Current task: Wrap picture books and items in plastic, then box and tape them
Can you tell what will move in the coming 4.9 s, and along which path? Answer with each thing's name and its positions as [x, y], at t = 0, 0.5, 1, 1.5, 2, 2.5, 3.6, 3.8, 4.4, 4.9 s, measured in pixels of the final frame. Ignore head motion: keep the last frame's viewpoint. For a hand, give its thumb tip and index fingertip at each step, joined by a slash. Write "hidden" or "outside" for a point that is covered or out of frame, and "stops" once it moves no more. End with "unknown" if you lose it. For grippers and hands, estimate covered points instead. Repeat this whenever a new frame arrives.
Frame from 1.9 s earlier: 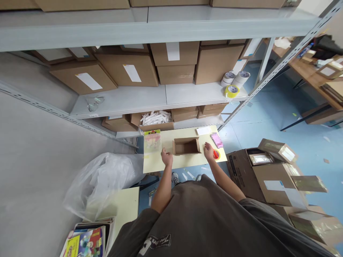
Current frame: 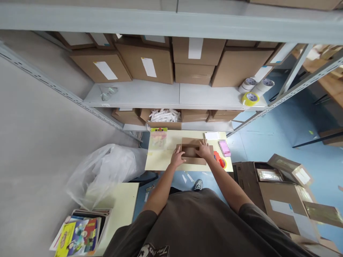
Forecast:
yellow picture book in translucent plastic: [158, 138] [155, 138] [152, 140] [151, 135] [147, 133] [153, 132] [172, 134] [177, 135] [201, 137] [195, 143]
left hand: [185, 161]/[184, 155] [154, 146]/[153, 142] unknown
right hand: [193, 151]/[195, 140] [167, 145]/[169, 139] [157, 149]/[159, 143] [163, 144]/[165, 141] unknown

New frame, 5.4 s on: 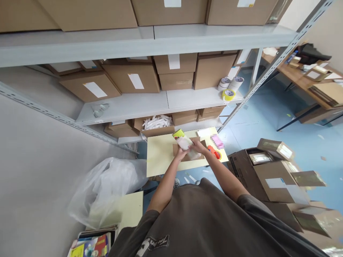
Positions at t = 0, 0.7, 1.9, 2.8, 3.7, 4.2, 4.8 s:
yellow picture book in translucent plastic: [183, 141] [187, 148] [189, 149] [190, 150] [190, 150] [189, 151] [190, 153]
left hand: [192, 149]/[188, 143] [180, 150]/[181, 146] [183, 153]/[180, 143] [181, 153]/[183, 145] [184, 154]/[182, 145] [188, 156]/[184, 148] [186, 156]/[185, 146]
right hand: [189, 146]/[190, 144] [194, 148]/[193, 145] [198, 151]/[194, 149] [200, 152]/[195, 148] [198, 151]/[194, 148] [190, 151]/[190, 147] [194, 156]/[194, 152]

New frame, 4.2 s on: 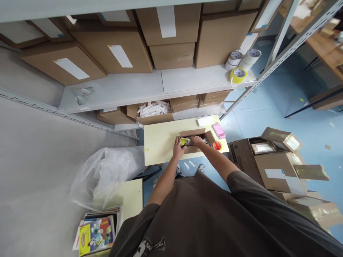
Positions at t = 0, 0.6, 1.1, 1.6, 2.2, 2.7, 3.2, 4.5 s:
yellow picture book in translucent plastic: [187, 142] [189, 144] [190, 143] [194, 143] [192, 141] [192, 141] [191, 140] [190, 139]
left hand: [186, 147]/[182, 138] [184, 146]/[183, 137] [183, 145]/[171, 138] [184, 146]/[181, 141] stops
right hand: [189, 142]/[189, 137] [192, 147]/[193, 142] [196, 146]/[195, 142] [208, 148]/[208, 142] [205, 141]/[204, 137] [203, 140]/[203, 138] unknown

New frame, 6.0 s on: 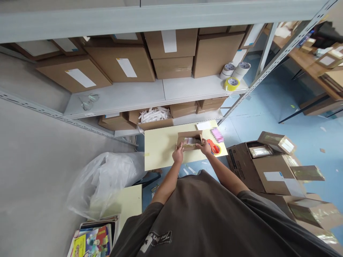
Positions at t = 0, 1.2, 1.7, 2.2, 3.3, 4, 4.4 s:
left hand: [184, 148]/[181, 143] [187, 150]/[183, 143] [180, 145]/[178, 141] [180, 145]/[179, 145] [183, 150]/[179, 143] [182, 148]/[182, 144] [183, 149]/[178, 132]

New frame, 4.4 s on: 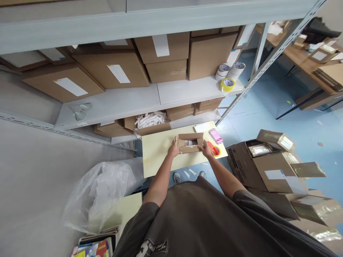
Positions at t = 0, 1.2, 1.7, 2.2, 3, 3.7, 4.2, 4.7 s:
small brown cardboard box: [191, 143] [190, 145] [182, 147] [181, 146] [181, 145] [179, 148] stops
orange and blue tape dispenser: [213, 149] [213, 149] [213, 149] [213, 149] [210, 146] [187, 146] stops
left hand: [182, 154]/[175, 137] [181, 153]/[182, 145] [178, 154]/[175, 146] [176, 153]/[174, 147] [175, 153]/[172, 147] [177, 153]/[176, 147] [178, 154]/[175, 147] [179, 144]/[179, 144]

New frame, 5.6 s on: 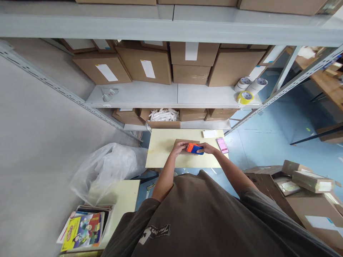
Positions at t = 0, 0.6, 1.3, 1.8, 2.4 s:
orange and blue tape dispenser: [195, 149] [194, 141] [193, 141] [192, 142] [191, 144]
left hand: [188, 145]/[188, 144] [190, 143]/[190, 141] [189, 143]/[189, 144] [185, 137]/[185, 139] [181, 138]/[181, 141]
right hand: [197, 153]/[198, 151] [196, 148]/[197, 145] [194, 146]/[197, 145] unknown

